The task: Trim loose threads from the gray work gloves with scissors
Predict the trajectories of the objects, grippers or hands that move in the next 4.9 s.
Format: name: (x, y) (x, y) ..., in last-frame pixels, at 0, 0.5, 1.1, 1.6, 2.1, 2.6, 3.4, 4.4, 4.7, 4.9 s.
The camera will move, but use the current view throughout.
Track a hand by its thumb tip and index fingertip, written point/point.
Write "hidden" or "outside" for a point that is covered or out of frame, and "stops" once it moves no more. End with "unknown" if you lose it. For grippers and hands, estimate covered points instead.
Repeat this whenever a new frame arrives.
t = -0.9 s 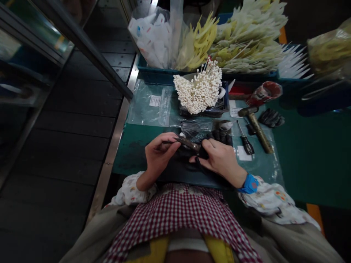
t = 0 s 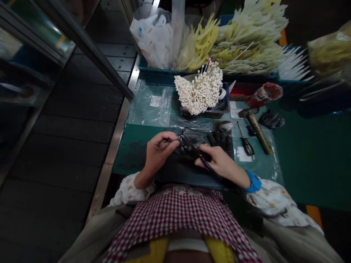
black-handled metal scissors: (198, 153) (195, 151) (194, 150) (194, 150) (197, 149) (191, 149) (190, 148) (192, 146) stops
dark gray glove-like piece: (184, 142) (183, 138) (184, 139) (185, 138) (180, 137) (179, 133) (174, 129) (170, 130) (175, 129) (181, 132)
left hand: (178, 142)/(176, 141) (179, 143)/(175, 143) (180, 144)/(177, 146) (180, 144)/(176, 147) (177, 141)/(171, 142) (177, 143)/(171, 145) (174, 143)/(171, 145) (177, 144)/(177, 146) (172, 139)/(174, 141) (170, 137)/(172, 139)
right hand: (191, 160)/(204, 160) (188, 161)/(202, 158) (187, 163)/(198, 153) (187, 163)/(199, 153) (190, 159)/(202, 156) (185, 158)/(198, 153) (186, 154)/(197, 148) (186, 152)/(199, 147) (187, 154)/(200, 146) (187, 155)/(200, 146)

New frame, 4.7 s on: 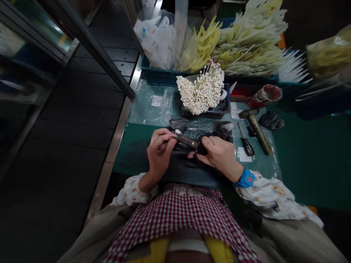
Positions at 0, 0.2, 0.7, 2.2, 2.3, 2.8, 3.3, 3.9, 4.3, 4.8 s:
left hand: (174, 138)/(176, 140) (172, 136)/(174, 138) (172, 136)/(172, 137) (172, 138)/(170, 143) (172, 138)/(171, 142) (174, 142)/(171, 145) (175, 142)/(170, 146) (174, 142)/(167, 147) (173, 143)/(163, 151) (172, 142)/(161, 148)
right hand: (189, 154)/(201, 145) (189, 154)/(201, 146) (186, 156)/(200, 150) (185, 158)/(198, 148) (186, 157)/(199, 148) (187, 160)/(200, 150) (188, 160)/(200, 150) (188, 161)/(200, 152) (188, 160)/(201, 151) (192, 151)/(205, 153)

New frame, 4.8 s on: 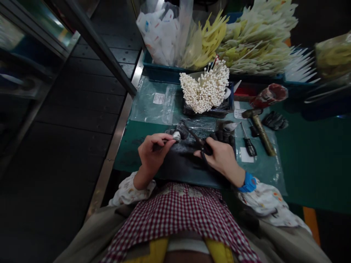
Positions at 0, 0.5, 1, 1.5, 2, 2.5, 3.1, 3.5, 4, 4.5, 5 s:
black-handled metal scissors: (201, 142) (203, 143) (193, 153) (193, 155) (193, 154) (195, 146) (196, 141) (195, 142) (195, 142) (194, 142) (203, 140)
dark gray glove-like piece: (178, 134) (178, 134) (174, 145) (175, 146) (173, 144) (174, 146) (179, 147) (181, 149) (182, 152) (185, 151) (175, 144)
left hand: (174, 141)/(163, 146) (171, 138)/(163, 143) (168, 135)/(160, 134) (172, 138)/(169, 133) (167, 133)/(167, 128) (174, 138)/(165, 134) (177, 140)/(173, 137) (177, 141)/(175, 138) (178, 142)/(174, 141) (179, 139)/(177, 140) (171, 138)/(168, 135)
right hand: (194, 150)/(207, 153) (194, 149)/(209, 153) (184, 161)/(199, 161) (185, 160)/(200, 162) (186, 160)/(200, 161) (190, 154)/(202, 147) (195, 148)/(205, 141) (191, 147)/(202, 140) (190, 148)/(201, 140) (190, 147)/(200, 140) (196, 147)/(208, 146)

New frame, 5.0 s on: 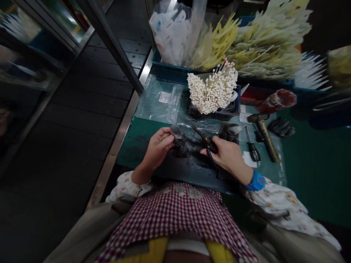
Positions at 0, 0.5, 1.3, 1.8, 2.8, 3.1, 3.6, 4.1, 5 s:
black-handled metal scissors: (206, 141) (207, 146) (205, 147) (200, 154) (195, 147) (196, 146) (195, 144) stops
dark gray glove-like piece: (179, 142) (170, 142) (174, 145) (179, 146) (182, 136) (183, 136) (182, 136) (183, 144) (184, 142)
left hand: (175, 136)/(172, 133) (163, 138)/(161, 128) (173, 150)/(173, 146) (179, 146)/(173, 138) (175, 137)/(172, 138) (177, 138)/(175, 142) (181, 141)/(177, 143) (180, 138)/(178, 141) (178, 138)/(179, 140)
right hand: (200, 148)/(211, 147) (199, 152)/(211, 150) (200, 156)/(211, 154) (195, 167)/(206, 161) (189, 158)/(201, 150) (189, 157)/(202, 148) (190, 150)/(201, 146) (187, 153)/(203, 145) (187, 153)/(201, 145)

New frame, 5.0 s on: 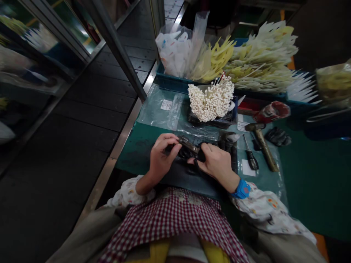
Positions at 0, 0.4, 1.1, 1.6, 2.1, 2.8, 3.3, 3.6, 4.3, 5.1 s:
black-handled metal scissors: (195, 150) (195, 149) (195, 151) (193, 154) (195, 153) (193, 154) (206, 152) (201, 157) (200, 157) (193, 157)
dark gray glove-like piece: (184, 148) (183, 148) (181, 147) (182, 143) (178, 142) (176, 141) (174, 143) (175, 148) (176, 146) (177, 141)
left hand: (178, 144)/(179, 146) (177, 144)/(179, 146) (173, 142)/(176, 142) (177, 144)/(176, 145) (177, 145)/(174, 147) (175, 143)/(172, 147) (170, 141)/(168, 141) (172, 139)/(169, 140) (178, 142)/(174, 137) (176, 148)/(173, 144)
right hand: (187, 158)/(200, 151) (188, 160)/(203, 150) (188, 163)/(201, 155) (185, 162)/(198, 161) (187, 164)/(201, 154) (184, 166)/(199, 158) (198, 156)/(209, 161) (192, 163)/(207, 166) (192, 165)/(205, 167) (187, 165)/(199, 162)

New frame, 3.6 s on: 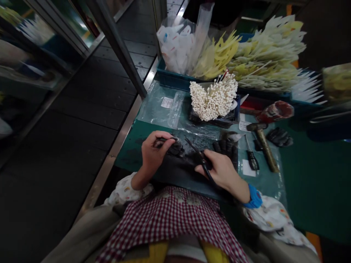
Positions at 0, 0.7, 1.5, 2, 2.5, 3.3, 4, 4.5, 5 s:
black-handled metal scissors: (201, 156) (201, 157) (193, 156) (194, 156) (197, 153) (195, 148) (197, 150) (195, 148) (199, 146)
dark gray glove-like piece: (175, 147) (176, 145) (178, 141) (182, 143) (183, 143) (179, 139) stops
left hand: (173, 138)/(169, 139) (178, 141)/(174, 135) (176, 147)/(173, 143) (174, 141)/(173, 143) (180, 143)/(172, 141) (181, 143)/(166, 146) (180, 143)/(161, 141) (179, 143)/(160, 141) (175, 143)/(159, 140)
right hand: (192, 163)/(207, 166) (193, 164)/(206, 167) (187, 165)/(199, 162) (187, 166)/(201, 159) (190, 163)/(204, 158) (185, 158)/(202, 152) (189, 161)/(204, 154) (188, 158)/(203, 151) (193, 156)/(206, 153)

